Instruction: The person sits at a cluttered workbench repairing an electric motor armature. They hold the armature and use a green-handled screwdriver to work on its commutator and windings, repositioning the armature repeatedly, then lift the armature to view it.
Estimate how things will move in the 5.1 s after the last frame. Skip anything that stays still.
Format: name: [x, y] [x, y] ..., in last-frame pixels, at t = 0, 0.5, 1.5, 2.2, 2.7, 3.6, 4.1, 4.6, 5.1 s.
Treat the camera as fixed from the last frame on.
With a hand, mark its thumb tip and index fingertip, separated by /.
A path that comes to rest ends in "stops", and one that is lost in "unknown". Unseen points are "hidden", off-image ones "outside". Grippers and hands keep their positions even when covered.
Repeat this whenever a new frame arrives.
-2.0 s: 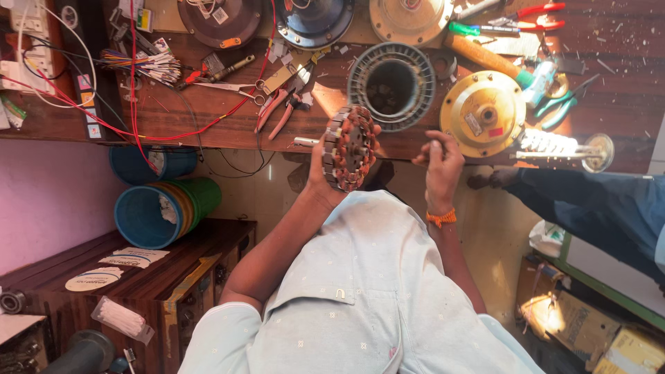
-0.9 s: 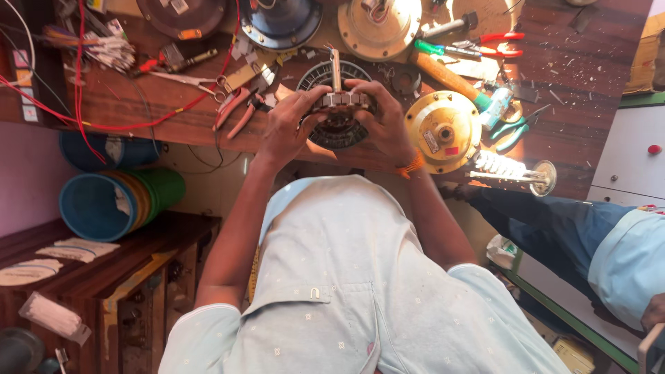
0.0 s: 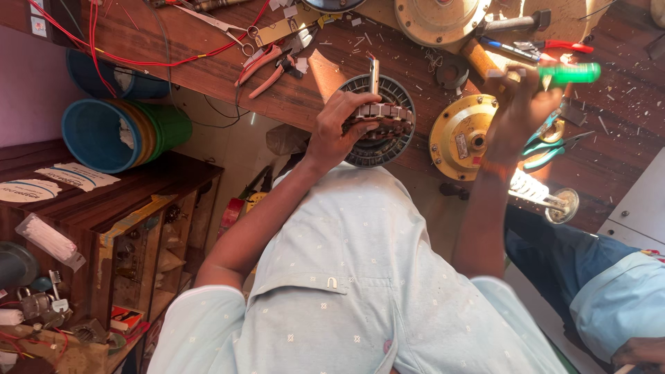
motor armature with copper windings and shaft: [378, 116] [377, 112] [380, 114] [385, 114] [384, 115] [391, 116] stops
green-handled screwdriver: [556, 74] [450, 122] [442, 129] [447, 124] [439, 137] [444, 149] [473, 133] [447, 145] [450, 152]
left hand: [378, 123]/[376, 95] [382, 123]/[387, 93] [388, 124]/[390, 98] [391, 122]/[398, 95] [392, 123]/[397, 100] [400, 126]/[408, 100] [391, 131]/[398, 99] [402, 123]/[411, 101] [403, 125]/[410, 102]
right hand: [535, 50]/[555, 42] [421, 116]/[450, 99] [412, 119]/[422, 113] [418, 121]/[426, 117] [412, 125]/[420, 123] [422, 131]/[426, 133] [447, 123]/[458, 120] [423, 125]/[429, 126] [426, 134]/[431, 137]

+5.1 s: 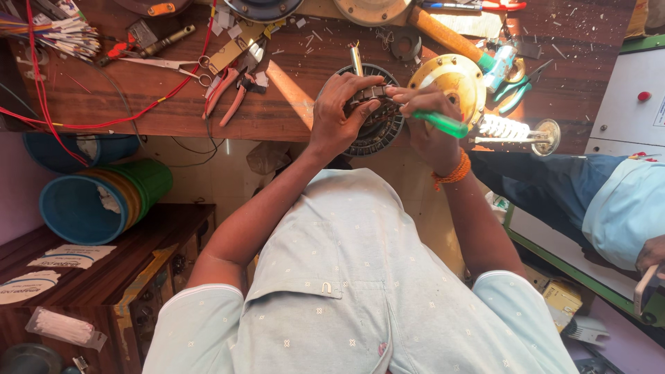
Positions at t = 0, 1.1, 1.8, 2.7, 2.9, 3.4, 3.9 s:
motor armature with copper windings and shaft: [365, 99] [369, 94] [373, 100] [372, 100] [374, 101] stops
green-handled screwdriver: [429, 117] [424, 99] [447, 96] [426, 104] [423, 125] [450, 93] [434, 95]
left hand: [377, 105]/[378, 81] [380, 98]/[383, 75] [368, 102]/[369, 70] [385, 104]/[389, 77] [385, 104]/[389, 77] [374, 101]/[378, 73] [387, 100]/[392, 78]
right hand: [402, 106]/[408, 108] [401, 97]/[402, 94] [417, 92]/[420, 90] [404, 101]/[403, 97] [402, 112]/[403, 109] [418, 93]/[420, 92] [410, 99]/[409, 95]

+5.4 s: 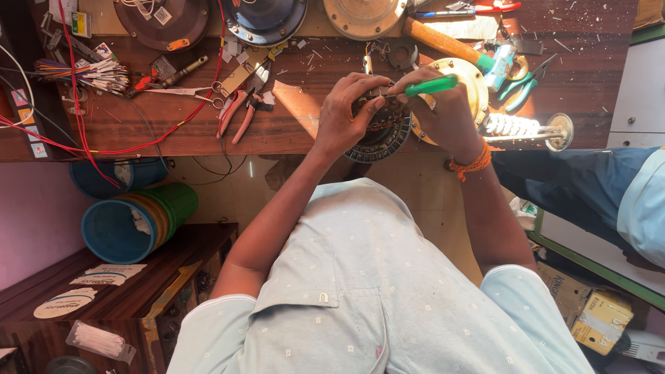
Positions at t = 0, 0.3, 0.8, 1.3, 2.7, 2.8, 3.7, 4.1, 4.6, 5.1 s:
motor armature with copper windings and shaft: [376, 104] [375, 102] [374, 102] [373, 99] [375, 133] [375, 136] [370, 136] [368, 133] [376, 129] [384, 117]
green-handled screwdriver: [421, 88] [427, 99] [454, 88] [438, 92] [460, 130] [450, 141] [426, 147] [430, 135] [442, 106] [444, 114]
left hand: [381, 102]/[385, 81] [383, 102]/[386, 81] [376, 100]/[381, 74] [383, 99]/[385, 73] [378, 154]/[377, 102] [377, 156]/[378, 106] [379, 154]/[388, 127] [381, 150]/[387, 122] [378, 139]/[384, 114] [372, 120]/[382, 93]
right hand: [404, 97]/[399, 92] [406, 102]/[404, 100] [423, 87]/[426, 85] [411, 92]/[411, 90] [432, 130]/[432, 127] [420, 140]/[423, 138] [402, 139]/[401, 137] [397, 133]/[402, 130] [403, 118]/[408, 112] [416, 118]/[417, 110]

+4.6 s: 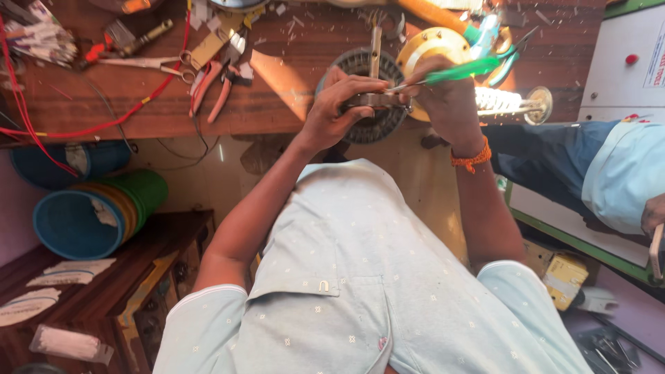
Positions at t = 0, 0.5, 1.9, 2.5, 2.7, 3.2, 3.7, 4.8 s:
motor armature with copper windings and shaft: [374, 101] [384, 87] [342, 65] [345, 65] [350, 79] [350, 100] [344, 95] [348, 81]
green-handled screwdriver: [445, 75] [445, 84] [390, 73] [439, 33] [441, 77] [408, 117] [401, 109] [428, 69]
left hand: [376, 112]/[383, 85] [373, 90]/[380, 61] [354, 64]/[357, 36] [359, 77]/[349, 30] [358, 95]/[355, 65] [351, 121]/[354, 58] [353, 116]/[361, 84] [348, 91]/[347, 60]
right hand: [403, 89]/[408, 82] [415, 88]/[417, 81] [363, 61]/[369, 55] [405, 39]/[398, 37] [414, 73]/[408, 68] [375, 109]/[380, 100] [369, 103]/[371, 96] [397, 70]/[396, 67]

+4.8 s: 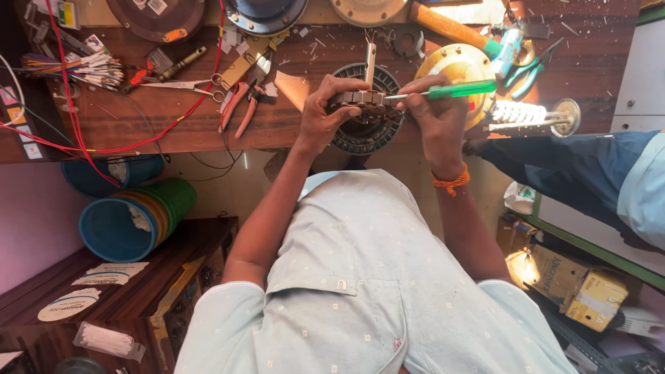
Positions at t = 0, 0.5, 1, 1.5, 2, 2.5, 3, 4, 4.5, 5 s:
green-handled screwdriver: [443, 91] [428, 96] [404, 92] [413, 94] [443, 92] [423, 116] [433, 100] [425, 111] [435, 98] [442, 94]
left hand: [365, 112]/[365, 83] [368, 108]/[367, 73] [368, 95]/[375, 73] [367, 94]/[373, 72] [374, 103]/[377, 66] [382, 99]/[390, 76] [382, 98]/[390, 76] [384, 97]/[393, 73] [383, 97]/[391, 73] [378, 95]/[385, 71]
right hand: [412, 93]/[412, 90] [396, 95]/[399, 89] [378, 93]/[382, 86] [383, 94]/[387, 87] [409, 91]/[410, 86] [395, 100]/[400, 96] [402, 99]/[405, 93] [398, 100]/[403, 95] [404, 101]/[406, 94] [412, 96]/[411, 91]

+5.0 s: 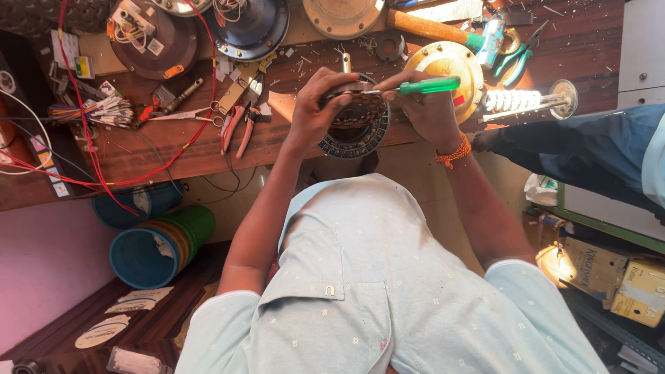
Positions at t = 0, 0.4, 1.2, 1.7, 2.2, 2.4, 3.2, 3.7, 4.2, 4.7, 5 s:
green-handled screwdriver: [414, 88] [405, 88] [393, 112] [416, 80] [405, 87] [383, 106] [408, 98] [424, 97] [421, 105] [428, 104] [427, 112]
left hand: [353, 98]/[356, 75] [347, 104]/[351, 75] [355, 94]/[356, 75] [351, 94]/[353, 75] [355, 97]/[357, 73] [355, 94]/[358, 76] [356, 97]/[359, 68] [364, 102]/[368, 72] [374, 98]/[376, 75] [366, 95]/[370, 74] [354, 94]/[363, 73]
right hand: [386, 95]/[383, 90] [378, 95]/[377, 87] [372, 105]/[370, 98] [387, 91]/[385, 85] [378, 95]/[376, 87] [363, 103]/[364, 94] [384, 101]/[382, 93] [396, 99]/[394, 93] [394, 101]/[392, 97] [400, 101]/[400, 95] [400, 110]/[401, 103]

